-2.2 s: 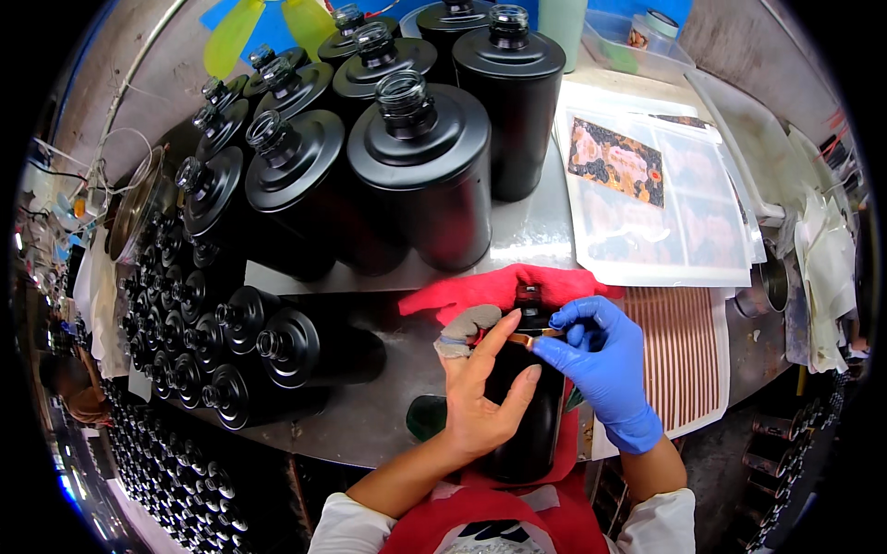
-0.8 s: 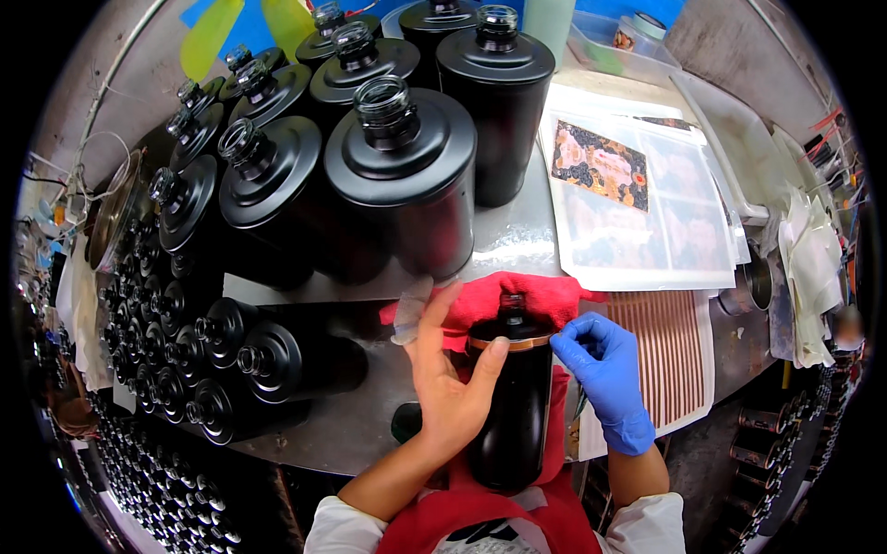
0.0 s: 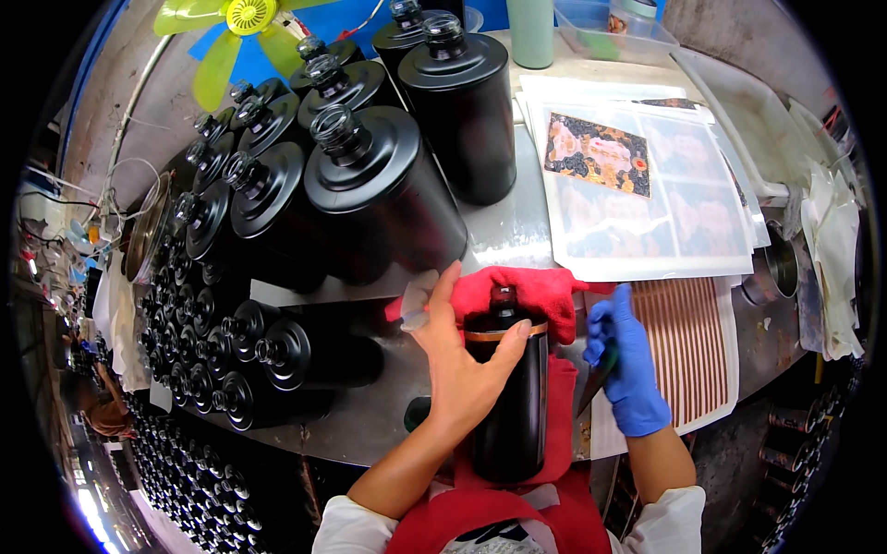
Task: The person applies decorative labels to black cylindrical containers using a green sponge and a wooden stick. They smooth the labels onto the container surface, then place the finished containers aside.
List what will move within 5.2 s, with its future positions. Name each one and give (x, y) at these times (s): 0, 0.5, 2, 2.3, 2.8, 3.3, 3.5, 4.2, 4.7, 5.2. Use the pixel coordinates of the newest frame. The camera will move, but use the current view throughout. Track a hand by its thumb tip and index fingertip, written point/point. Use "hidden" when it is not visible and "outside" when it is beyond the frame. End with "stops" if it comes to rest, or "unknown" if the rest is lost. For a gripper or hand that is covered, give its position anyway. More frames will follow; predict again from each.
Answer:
black cylindrical bottle: (509, 395) (505, 380) (493, 380) (502, 392) (505, 390) (501, 393) (510, 380) (497, 379) (511, 381) (511, 381)
gold decal strip: (502, 335) (490, 325) (483, 324) (507, 331) (507, 328) (486, 331) (507, 328) (499, 307) (507, 301) (507, 301)
gold decal strip: hidden hidden hidden hidden hidden hidden hidden (626, 346) (630, 433) (602, 545)
green rectangular squeegee: (604, 364) (540, 326) (536, 337) (575, 345) (578, 359) (599, 369) (601, 344) (623, 474) (625, 523) outside
left hand: (522, 328)/(451, 270) (548, 480)/(544, 411) (526, 474)/(532, 421) (527, 500)/(496, 427) (521, 429)/(455, 345) (543, 386)/(565, 320) (561, 475)/(579, 434) (493, 444)/(452, 393) (525, 488)/(496, 435) (569, 551)/(560, 549)
right hand: (616, 294)/(594, 313) (546, 329)/(560, 285) (538, 333)/(555, 298) (578, 327)/(592, 300) (580, 344)/(592, 317) (602, 351)/(615, 324) (605, 330)/(621, 298) (643, 432)/(638, 435) (635, 490)/(629, 473) outside/(624, 544)

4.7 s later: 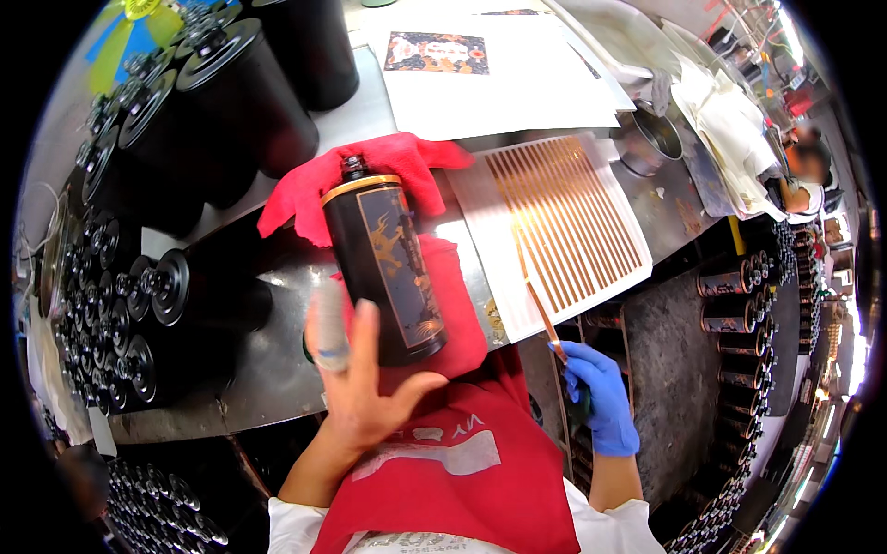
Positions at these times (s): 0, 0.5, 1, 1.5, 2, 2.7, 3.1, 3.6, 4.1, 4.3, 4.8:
gold decal strip: (541, 307) (554, 408) (473, 339) (474, 338) (475, 335) (430, 363) (417, 372) (422, 368) (415, 369) (409, 371) (397, 369)
green rectangular squeegee: (579, 404) (627, 423) (591, 336) (589, 325) (583, 323) (544, 354) (514, 376) (503, 379) (491, 387) (506, 372) (493, 380)
left hand: (437, 377)/(373, 306) (516, 424)/(506, 431) (387, 374)/(380, 371) (391, 371)/(378, 369) (397, 362)/(371, 356) (413, 372)/(311, 303) (427, 378)/(332, 294) (430, 352)/(400, 288) (427, 359)/(375, 283) (422, 376)/(346, 299) (416, 353)/(335, 277)
right hand: (572, 364)/(558, 350) (587, 411)/(580, 397) (556, 295)/(559, 299) (558, 285)/(560, 289) (548, 286)/(551, 290) (490, 329)/(494, 325) (457, 346)/(458, 344) (447, 349)/(452, 345) (436, 354)/(445, 347) (453, 340)/(459, 334) (432, 347)/(442, 337)

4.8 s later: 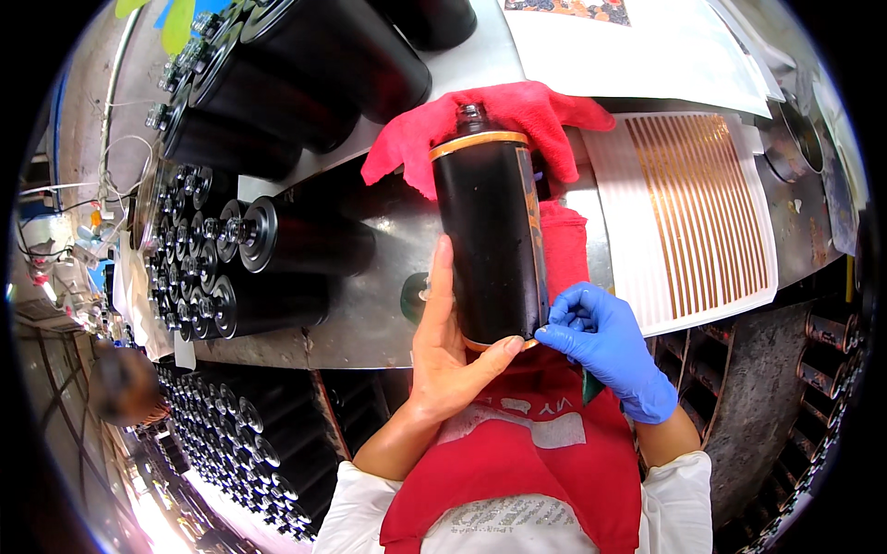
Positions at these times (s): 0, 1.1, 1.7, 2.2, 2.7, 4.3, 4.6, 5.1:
gold decal strip: (496, 346) (496, 346) (517, 346) (498, 345) (493, 349) (499, 348) (495, 347) (480, 352)
green rectangular squeegee: (590, 386) (606, 354) (607, 369) (580, 354) (575, 353) (551, 367) (572, 351) (547, 153)
left hand: (519, 341)/(445, 240) (530, 341)/(444, 231) (520, 343)/(497, 257) (486, 338)/(436, 256) (490, 343)/(425, 259) (512, 336)/(465, 257) (467, 354)/(380, 254) (258, 243)/(245, 242)
right hand: (538, 335)/(552, 323) (595, 280)/(586, 285) (608, 349)/(625, 321) (581, 340)/(599, 311) (578, 338)/(593, 310) (557, 350)/(569, 322) (578, 333)/(589, 311) (467, 111)/(488, 110)

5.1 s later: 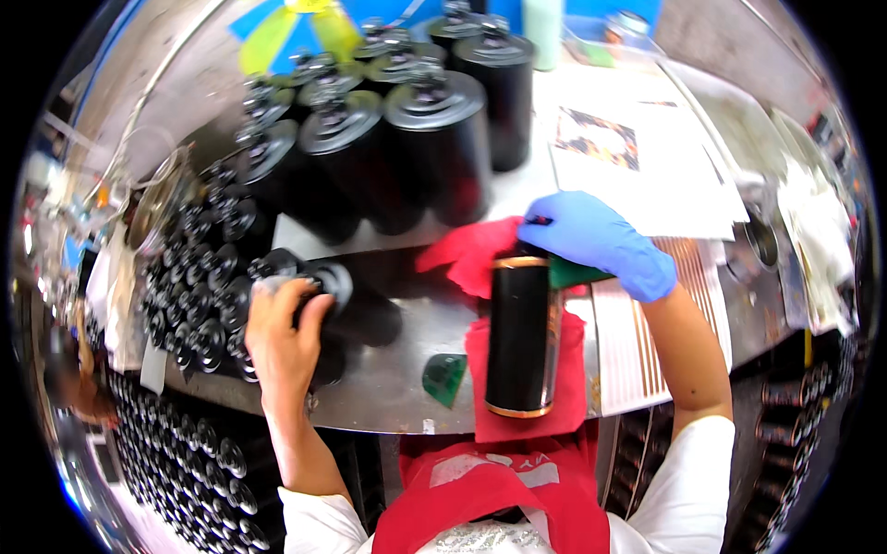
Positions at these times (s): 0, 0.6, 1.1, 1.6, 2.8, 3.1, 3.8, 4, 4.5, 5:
black cylindrical bottle: (523, 330) (694, 444) (767, 476) (768, 466) hidden hidden hidden hidden hidden hidden
black cylindrical bottle: (346, 307) (430, 379) (520, 359) (497, 314) (539, 320) (542, 332) (536, 327) (537, 314) stops
gold decal strip: (521, 262) (708, 453) hidden hidden hidden hidden hidden hidden hidden hidden
gold decal strip: (518, 413) (703, 456) hidden hidden hidden hidden hidden hidden hidden hidden
green rectangular squeegee: (575, 271) (719, 520) (765, 492) (776, 462) (660, 147) (671, 158) (749, 317) (757, 408) (693, 407) (645, 358)
ornate printed label: (597, 138) (597, 138) (597, 138) (597, 138) (599, 130) (600, 127) (663, 299) (668, 403) (606, 396) (564, 371)
left hand: (319, 297)/(307, 293) (376, 366)/(373, 381) (515, 282)/(505, 292) (501, 224)/(494, 232) (509, 314)/(490, 270) (551, 381)/(496, 308) (560, 374)/(492, 285) (638, 400)/(640, 316) (581, 379)/(587, 361) (525, 346)/(525, 337)
right hand: (527, 232)/(535, 231) (733, 475)/(738, 466) (788, 476)/(781, 486) (797, 435)/(797, 438) (629, 130)/(639, 128) (638, 128)/(640, 133) (706, 264)/(652, 243) (706, 357)/(647, 330) (641, 374)/(638, 355) (595, 325)/(593, 317)

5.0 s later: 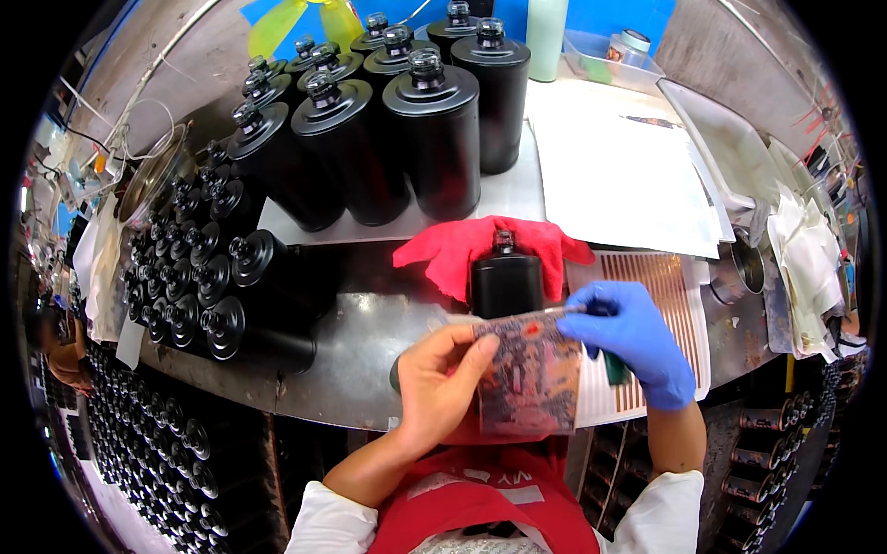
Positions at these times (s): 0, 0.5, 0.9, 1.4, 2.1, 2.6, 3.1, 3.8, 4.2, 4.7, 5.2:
black cylindrical bottle: (507, 302) (507, 302) (507, 302) (507, 302) (507, 302) (507, 302) (507, 302) (502, 318) (502, 322) (502, 325) (503, 331)
green rectangular squeegee: (614, 367) (582, 333) (580, 331) (582, 381) (577, 422) (578, 431) (575, 431) hidden hidden hidden (609, 347)
green rounded squeegee: (396, 375) (396, 375) (396, 375) (396, 375) (396, 375) (396, 375) (396, 375) (396, 375) (396, 375) (396, 375) (418, 370)
ornate printed label: (528, 374) (507, 337) stops
left hand: (489, 346)/(491, 337) (469, 293)/(469, 291) (464, 291)/(460, 283) (467, 342)/(462, 329) (476, 389)/(470, 387) (476, 399)/(470, 399) (471, 398)/(463, 380) (511, 364)/(464, 287) (516, 374)/(465, 289) (523, 377)/(484, 280) (429, 388)/(402, 348)
right hand: (563, 330)/(562, 323) (543, 287)/(545, 291) (546, 284)/(546, 287) (547, 341)/(547, 334) (549, 377)/(551, 377) (544, 394)/(548, 394) (546, 390)/(548, 383) (520, 359)/(546, 284) (518, 364)/(506, 292) (517, 361)/(525, 279) (594, 350)/(598, 321)

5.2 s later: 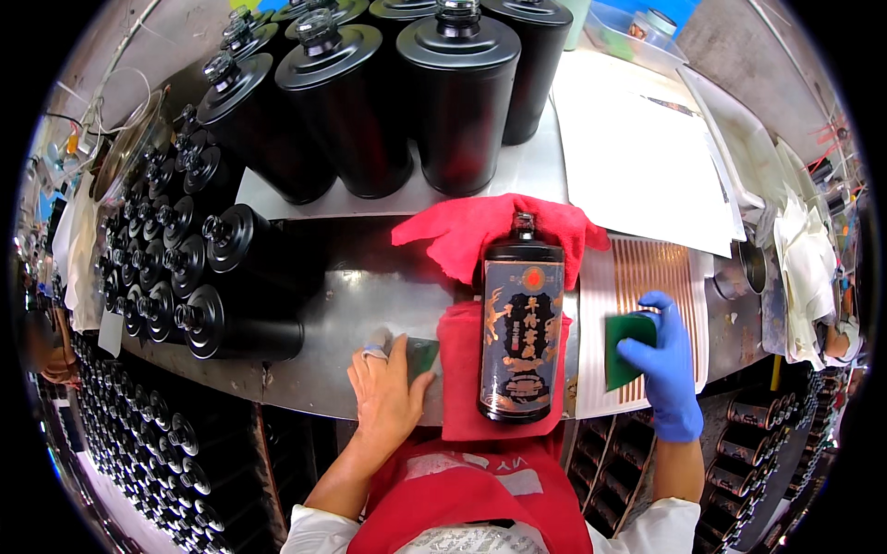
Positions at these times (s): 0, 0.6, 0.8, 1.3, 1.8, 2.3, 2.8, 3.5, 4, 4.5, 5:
green rectangular squeegee: (628, 346) (510, 438) (578, 394) (571, 317) (567, 348) (569, 362) (577, 309) (544, 376) (541, 284) (562, 406) (578, 444)
green rounded squeegee: (417, 359) (382, 380) (435, 372) (468, 317) (472, 349) (467, 369) (408, 347) (406, 366) stops
left hand: (429, 377)/(400, 335) (383, 368)/(377, 354) (445, 345)/(429, 324) (465, 282)/(456, 276) (464, 325)/(451, 314) (470, 349)/(456, 334) (411, 338)/(400, 328) (458, 397)/(473, 364) (488, 418)/(494, 407) (508, 422)/(472, 393) (506, 408)/(473, 330)
right hand: (612, 349)/(617, 317) (528, 452)/(507, 452) (560, 385)/(583, 363) (572, 298)/(578, 279) (570, 330)/(576, 311) (573, 347)/(587, 323) (568, 329)/(585, 316) (557, 388)/(558, 385) (550, 281)/(547, 252) (534, 388)/(529, 367) (587, 440)/(583, 440)

